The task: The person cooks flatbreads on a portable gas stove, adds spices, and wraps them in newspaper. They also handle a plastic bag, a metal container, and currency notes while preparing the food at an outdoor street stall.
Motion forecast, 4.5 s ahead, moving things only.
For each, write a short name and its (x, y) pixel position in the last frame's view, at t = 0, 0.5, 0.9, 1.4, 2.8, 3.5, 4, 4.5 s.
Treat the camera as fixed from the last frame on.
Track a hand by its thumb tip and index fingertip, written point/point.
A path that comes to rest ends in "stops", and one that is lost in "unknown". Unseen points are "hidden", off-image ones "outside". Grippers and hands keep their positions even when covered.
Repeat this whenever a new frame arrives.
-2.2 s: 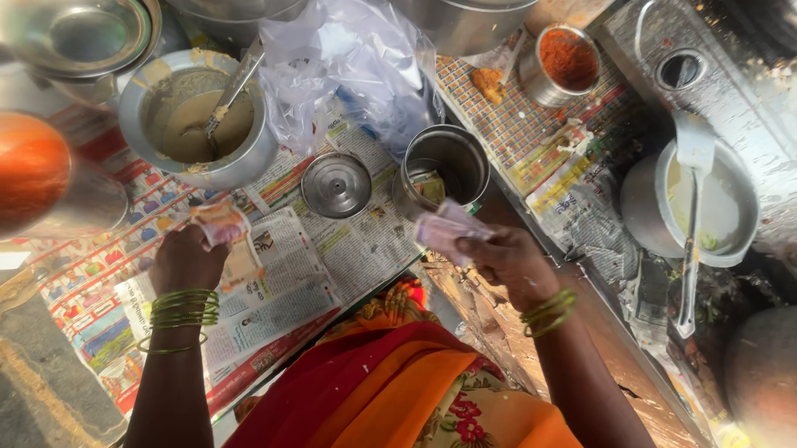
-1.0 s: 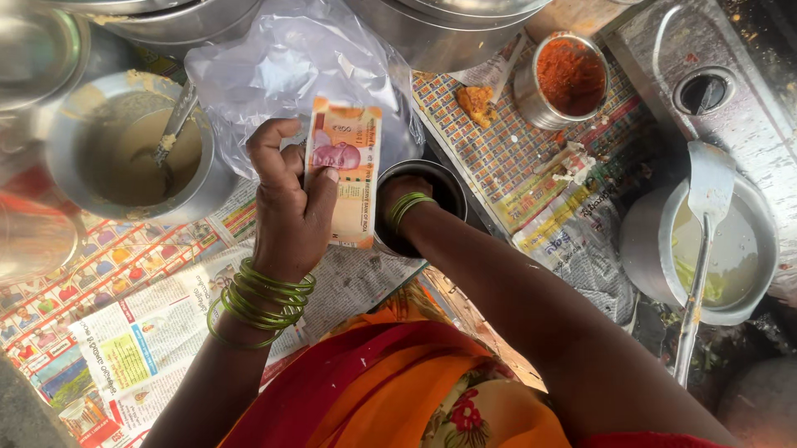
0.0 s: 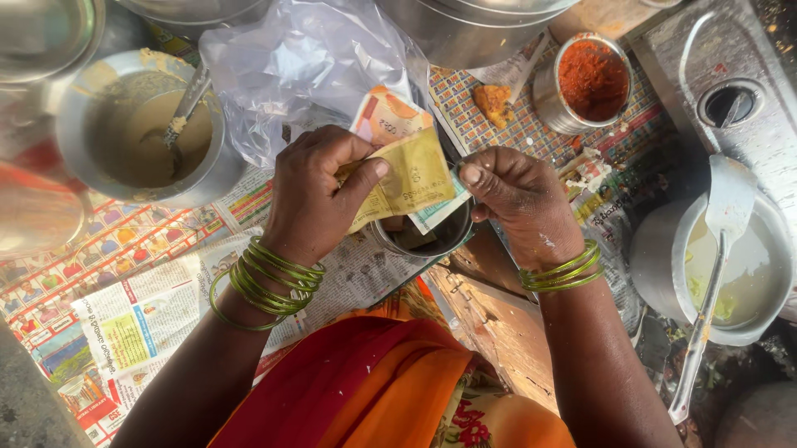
orange 200-rupee note: (386, 124) (293, 163) (67, 197) (380, 138) (449, 192) (185, 171) (58, 319) (262, 216)
purple banknote: (273, 303) (273, 303) (273, 303) (273, 303) (273, 303) (273, 303) (301, 286) (318, 275)
yellow and teal banknotes: (408, 180) (314, 221) (246, 284) (240, 286) (240, 286) (240, 286) (247, 286) (322, 255)
steel cash canister: (423, 218) (423, 218) (423, 218) (432, 229) (455, 268) (421, 212) stops
left hand: (382, 163)/(365, 162) (311, 208)/(289, 205) (105, 216)/(89, 198) (394, 213)/(381, 163) (426, 244)/(440, 208) (180, 201)/(183, 171) (60, 343)/(39, 313) (246, 234)/(258, 207)
right hand: (472, 169)/(465, 179) (357, 211)/(352, 204) (264, 265)/(271, 262) (459, 270)/(459, 259) (400, 307)/(399, 297) (326, 272)/(314, 268) (270, 297)/(261, 268) (330, 264)/(332, 252)

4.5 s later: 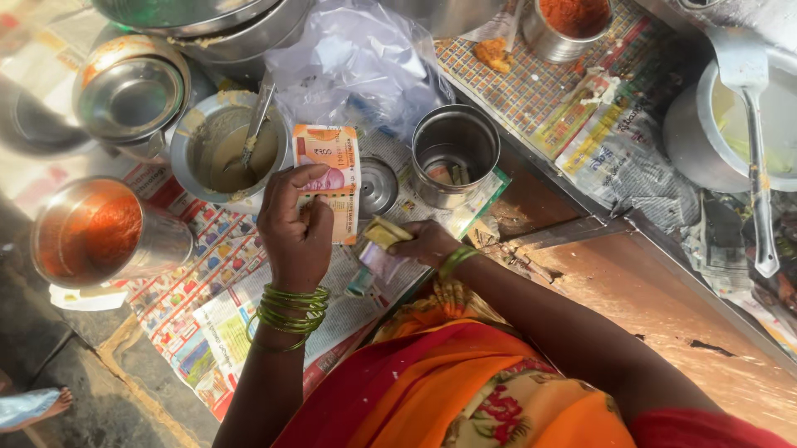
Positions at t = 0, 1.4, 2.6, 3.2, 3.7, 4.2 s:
orange 200-rupee note: (327, 180) (546, 180) (616, 212) (533, 210) (578, 149) (456, 165)
purple banknote: (381, 260) (773, 447) hidden hidden hidden hidden
yellow and teal banknotes: (380, 243) outside outside hidden hidden hidden
left hand: (318, 200)/(323, 171) (547, 185)/(548, 173) (621, 211)/(622, 205) (532, 192)/(534, 176) (437, 185)/(435, 130) (396, 223)/(359, 173)
right hand: (389, 251)/(388, 243) outside outside (678, 339)/(670, 334) (584, 161)/(584, 151) (499, 154)/(495, 135)

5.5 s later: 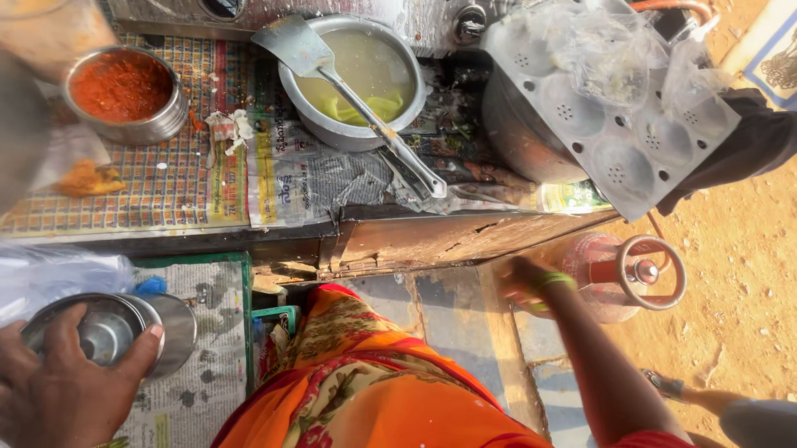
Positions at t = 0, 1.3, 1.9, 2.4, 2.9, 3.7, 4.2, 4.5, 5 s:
steel cash canister: (131, 336) (5, 404) (14, 392) stops
small round steel canister lid: (85, 336) outside outside stops
long steel spatula: (351, 100) (351, 100) (351, 100) (359, 90) outside outside outside outside outside
left hand: (154, 341)/(70, 315) (111, 305)/(37, 294) (69, 12)/outside (140, 215)/(160, 177) unknown
right hand: (506, 289)/(499, 275) outside outside (419, 139)/(411, 113) outside outside outside outside outside

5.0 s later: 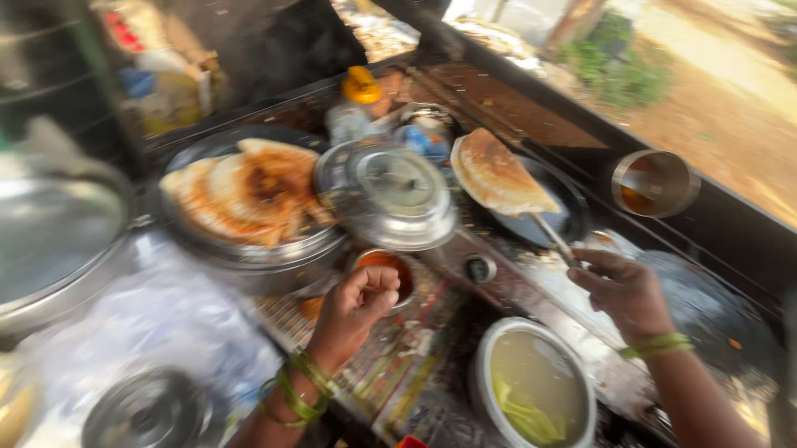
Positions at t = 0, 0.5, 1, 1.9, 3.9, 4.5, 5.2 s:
long steel spatula: (545, 229) (294, 206) (516, 383) (522, 405) stops
spiced dosa flatbread: (498, 174) (286, 195) stops
left hand: (395, 295)/(396, 280) (323, 297)/(297, 267) (444, 343)/(435, 308) (376, 372)/(373, 359) outside outside outside
right hand: (572, 273)/(572, 255) (383, 263)/(364, 239) outside (789, 218)/(791, 207) (597, 330)/(592, 307) outside/(214, 436) outside

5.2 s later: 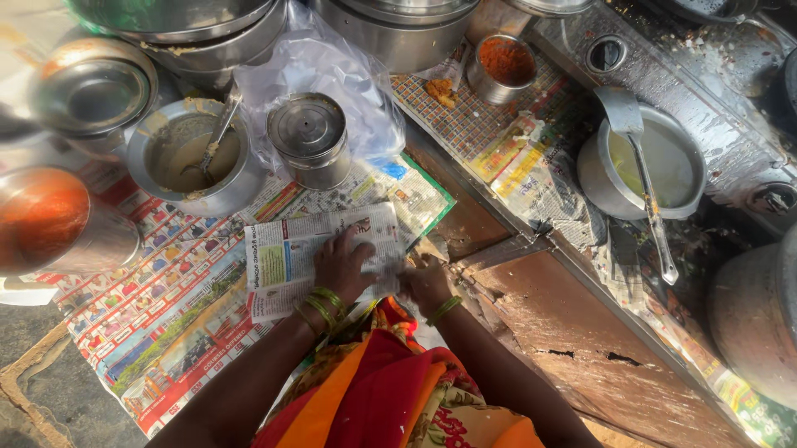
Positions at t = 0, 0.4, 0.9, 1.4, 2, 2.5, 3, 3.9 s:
folded newspaper sheet: (324, 259) (346, 270) (388, 227) (363, 246) (310, 267) (323, 274) (320, 267) (320, 267)
green plastic basket: hidden hidden hidden (83, 21) (83, 21) (83, 21) outside outside
left hand: (378, 278)/(372, 251) (380, 295)/(370, 238) (382, 254)/(376, 212) (342, 230)/(357, 232) (345, 303)/(355, 261) (387, 274)/(359, 236) outside (76, 2)/outside
right hand: (398, 273)/(407, 260) (412, 240)/(411, 248) (418, 202)/(402, 198) (393, 240)/(400, 224) (344, 194)/(341, 188) (394, 77)/(406, 67) (422, 166)/(426, 150) (386, 140)/(390, 135)

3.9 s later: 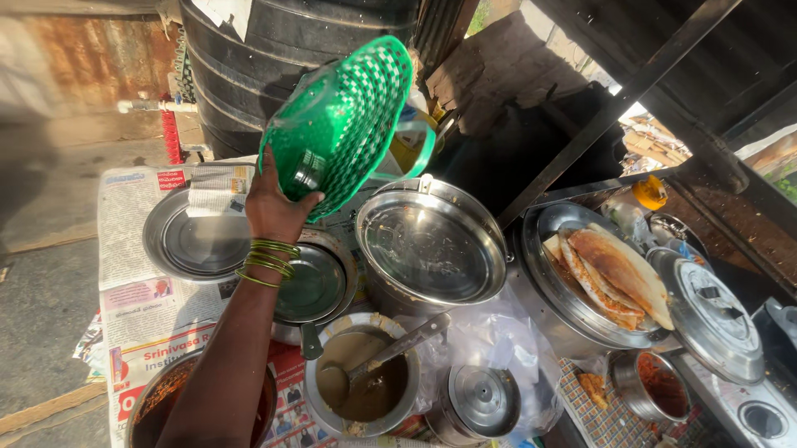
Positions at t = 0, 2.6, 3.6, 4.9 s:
green plastic basket: (339, 124) hidden (234, 329) (234, 329)
small lidded steel tiffin: (309, 171) outside stops
clear plastic sheet: hidden hidden outside (511, 447)
crumpled translucent plastic bag: (486, 355) (486, 355) (467, 336) (465, 321)
right hand: (510, 398)/(513, 391) (531, 370)/(551, 362) outside (524, 324)/(511, 334)

